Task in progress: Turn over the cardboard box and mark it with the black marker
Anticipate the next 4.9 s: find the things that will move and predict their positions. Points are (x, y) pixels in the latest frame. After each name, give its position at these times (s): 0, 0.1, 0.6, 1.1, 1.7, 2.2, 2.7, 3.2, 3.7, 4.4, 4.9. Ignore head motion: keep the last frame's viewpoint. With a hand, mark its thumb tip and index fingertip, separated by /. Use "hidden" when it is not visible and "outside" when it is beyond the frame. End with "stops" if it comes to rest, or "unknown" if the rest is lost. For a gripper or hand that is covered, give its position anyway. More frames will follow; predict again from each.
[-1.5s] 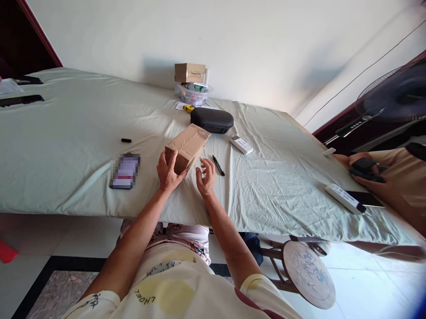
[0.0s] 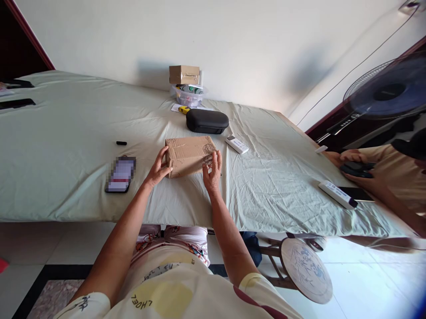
brown cardboard box with scribbled corners: (190, 156) (190, 155) (189, 152) (187, 151) (184, 150) stops
left hand: (171, 166)/(167, 147) (170, 166)/(167, 149) (168, 163)/(166, 153) (166, 163)/(165, 154) (164, 162)/(162, 155) (157, 159)/(157, 158) (177, 167)/(158, 155) (179, 167)/(157, 154) (167, 163)/(156, 155) (158, 163)/(158, 158) (162, 168)/(160, 164)
right hand: (205, 165)/(213, 151) (203, 165)/(213, 151) (200, 164)/(214, 152) (196, 167)/(207, 155) (196, 170)/(203, 158) (203, 165)/(203, 161) (192, 166)/(207, 156) (190, 167)/(206, 156) (203, 164)/(207, 157) (203, 167)/(202, 165) (200, 172)/(199, 170)

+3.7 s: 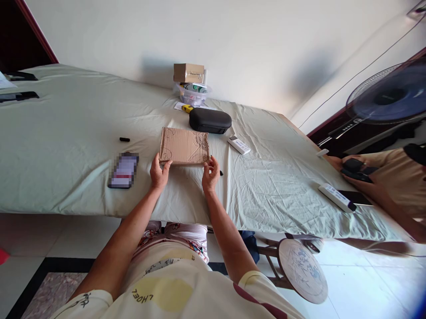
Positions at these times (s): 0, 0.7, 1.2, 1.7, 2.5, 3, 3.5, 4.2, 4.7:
black marker: (221, 172) (221, 172) (221, 172) (221, 172) (221, 172) (221, 172) (212, 163) (218, 168) (203, 165)
left hand: (169, 160)/(159, 152) (161, 160)/(161, 156) (164, 166)/(163, 161) (176, 166)/(159, 154) (167, 166)/(168, 160) (168, 158)/(171, 151) (168, 159)/(171, 151) (169, 156)/(171, 151) (170, 163)/(171, 151)
right hand: (206, 163)/(209, 156) (205, 166)/(205, 164) (202, 171)/(201, 169) (195, 168)/(204, 162) (207, 170)/(207, 165) (206, 170)/(207, 166) (215, 169)/(212, 163) (214, 167)/(218, 162) (206, 168)/(205, 163)

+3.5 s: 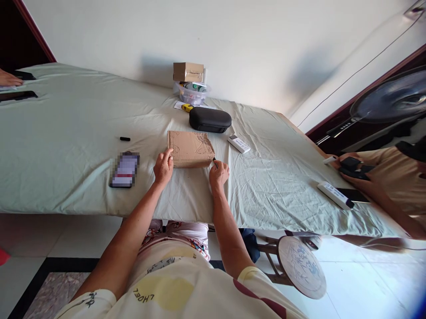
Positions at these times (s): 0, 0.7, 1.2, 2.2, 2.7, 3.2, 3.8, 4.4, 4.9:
black marker: (215, 162) (219, 166) (210, 163) (180, 171) (221, 161) (214, 164) (219, 161) (217, 165) (217, 165)
smartphone with lit screen: (125, 169) (125, 169) (125, 169) (125, 169) (125, 169) (125, 169) (129, 165) (138, 156) (174, 167)
left hand: (169, 158)/(172, 150) (170, 156)/(172, 150) (171, 162)/(172, 150) (173, 162)/(171, 149) (166, 165)/(163, 148) (143, 166)/(143, 156) (137, 175)/(117, 171) (147, 168)/(128, 163) (183, 180)/(165, 170)
right hand: (215, 168)/(213, 162) (215, 166)/(218, 161) (208, 167)/(206, 162) (177, 172)/(173, 166) (213, 162)/(218, 155) (207, 168)/(210, 163) (217, 163)/(219, 157) (198, 166)/(195, 164) (183, 194)/(178, 186)

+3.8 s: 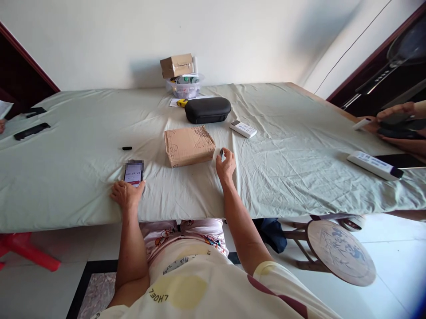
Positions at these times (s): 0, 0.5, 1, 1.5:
smartphone with lit screen: (134, 174) (139, 163) (175, 168) (176, 171)
left hand: (143, 181)/(124, 181) (150, 174)/(131, 172) (186, 179)/(167, 173) (187, 181)/(167, 177)
right hand: (220, 156)/(222, 149) (198, 162)/(196, 161) (187, 194)/(182, 186) (183, 196)/(186, 196)

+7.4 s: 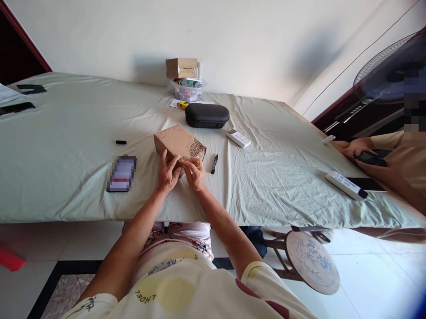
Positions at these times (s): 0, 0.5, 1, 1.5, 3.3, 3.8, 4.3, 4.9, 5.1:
left hand: (180, 167)/(179, 156) (180, 168)/(178, 158) (172, 165)/(171, 155) (164, 162)/(162, 152) (176, 166)/(158, 151) (179, 168)/(161, 153) unknown
right hand: (184, 164)/(180, 162) (204, 155)/(203, 152) (203, 156)/(200, 153) (202, 156)/(198, 152) (178, 170)/(179, 164) (178, 171)/(178, 166) (185, 165)/(188, 160) (203, 156)/(204, 155) (201, 156)/(203, 158)

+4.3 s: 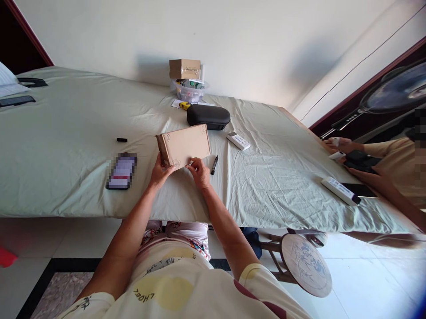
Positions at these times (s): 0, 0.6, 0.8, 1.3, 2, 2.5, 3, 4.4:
brown cardboard box with scribbled corners: (184, 146) (180, 145) (179, 145) (179, 148) (169, 147) (177, 148) (176, 148) (171, 150)
right hand: (186, 165)/(189, 160) (203, 156)/(204, 156) (202, 157)/(203, 158) (202, 156)/(202, 159) (191, 162)/(193, 160) (187, 163)/(196, 159) (188, 163)/(195, 162) (181, 169)/(185, 175)

